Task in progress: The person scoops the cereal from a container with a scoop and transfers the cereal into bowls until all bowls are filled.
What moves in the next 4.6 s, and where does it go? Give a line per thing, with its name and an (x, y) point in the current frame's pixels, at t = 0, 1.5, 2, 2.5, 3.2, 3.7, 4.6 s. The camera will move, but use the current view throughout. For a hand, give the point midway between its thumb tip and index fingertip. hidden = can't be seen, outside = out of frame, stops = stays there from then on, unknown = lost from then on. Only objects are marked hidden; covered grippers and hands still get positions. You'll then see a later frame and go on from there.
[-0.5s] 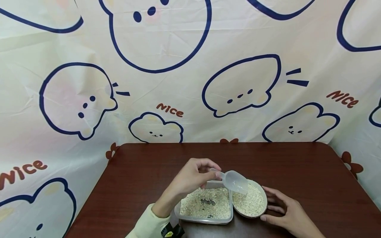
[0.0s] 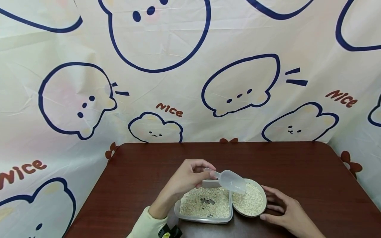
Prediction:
translucent plastic scoop: (229, 180) (196, 191) (198, 199) (205, 201) (206, 202) (204, 199) (201, 184)
left hand: (211, 173) (182, 189) (183, 192) (191, 194) (193, 196) (188, 193) (182, 177)

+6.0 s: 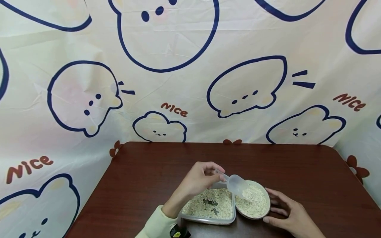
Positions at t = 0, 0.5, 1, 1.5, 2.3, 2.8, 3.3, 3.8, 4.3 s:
translucent plastic scoop: (235, 184) (234, 180) (232, 178) (232, 178) (228, 180) (205, 178) (193, 184) (190, 187) (194, 194)
left hand: (220, 176) (218, 173) (216, 171) (215, 171) (208, 170) (186, 172) (176, 178) (177, 182) (182, 188)

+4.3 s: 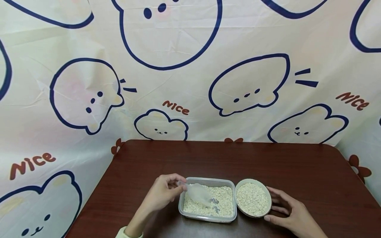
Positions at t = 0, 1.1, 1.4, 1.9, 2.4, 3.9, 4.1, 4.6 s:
translucent plastic scoop: (196, 192) (212, 200) (212, 200) (211, 198) (210, 192) (235, 178) (238, 178) (238, 178)
left hand: (184, 186) (199, 196) (197, 193) (193, 191) (192, 186) (216, 171) (220, 171) (224, 171)

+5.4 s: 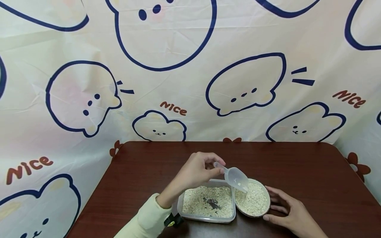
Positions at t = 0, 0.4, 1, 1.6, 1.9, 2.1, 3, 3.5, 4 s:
translucent plastic scoop: (234, 177) (233, 177) (220, 176) (200, 184) (198, 187) (199, 188) (199, 188) (205, 189) (212, 192)
left hand: (220, 170) (219, 169) (201, 168) (183, 179) (181, 183) (183, 185) (182, 185) (190, 186) (197, 189)

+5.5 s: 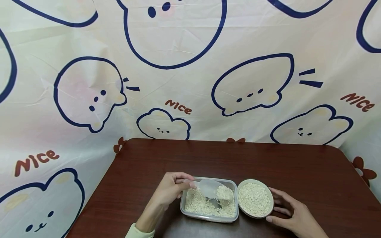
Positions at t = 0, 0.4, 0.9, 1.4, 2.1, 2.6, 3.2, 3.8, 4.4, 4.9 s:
translucent plastic scoop: (210, 188) (208, 184) (218, 180) (233, 180) (237, 179) stops
left hand: (190, 183) (189, 180) (199, 175) (213, 173) (221, 173) (222, 171) (222, 170) (222, 169) (221, 168) (219, 170)

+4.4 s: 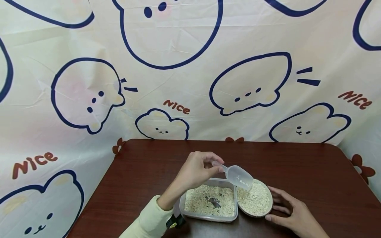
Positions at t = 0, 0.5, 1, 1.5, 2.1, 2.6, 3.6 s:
translucent plastic scoop: (235, 176) (234, 177) (236, 183) (236, 187) (220, 182) (204, 184) (197, 193)
left hand: (220, 168) (218, 170) (220, 175) (220, 180) (200, 176) (186, 179) (182, 186)

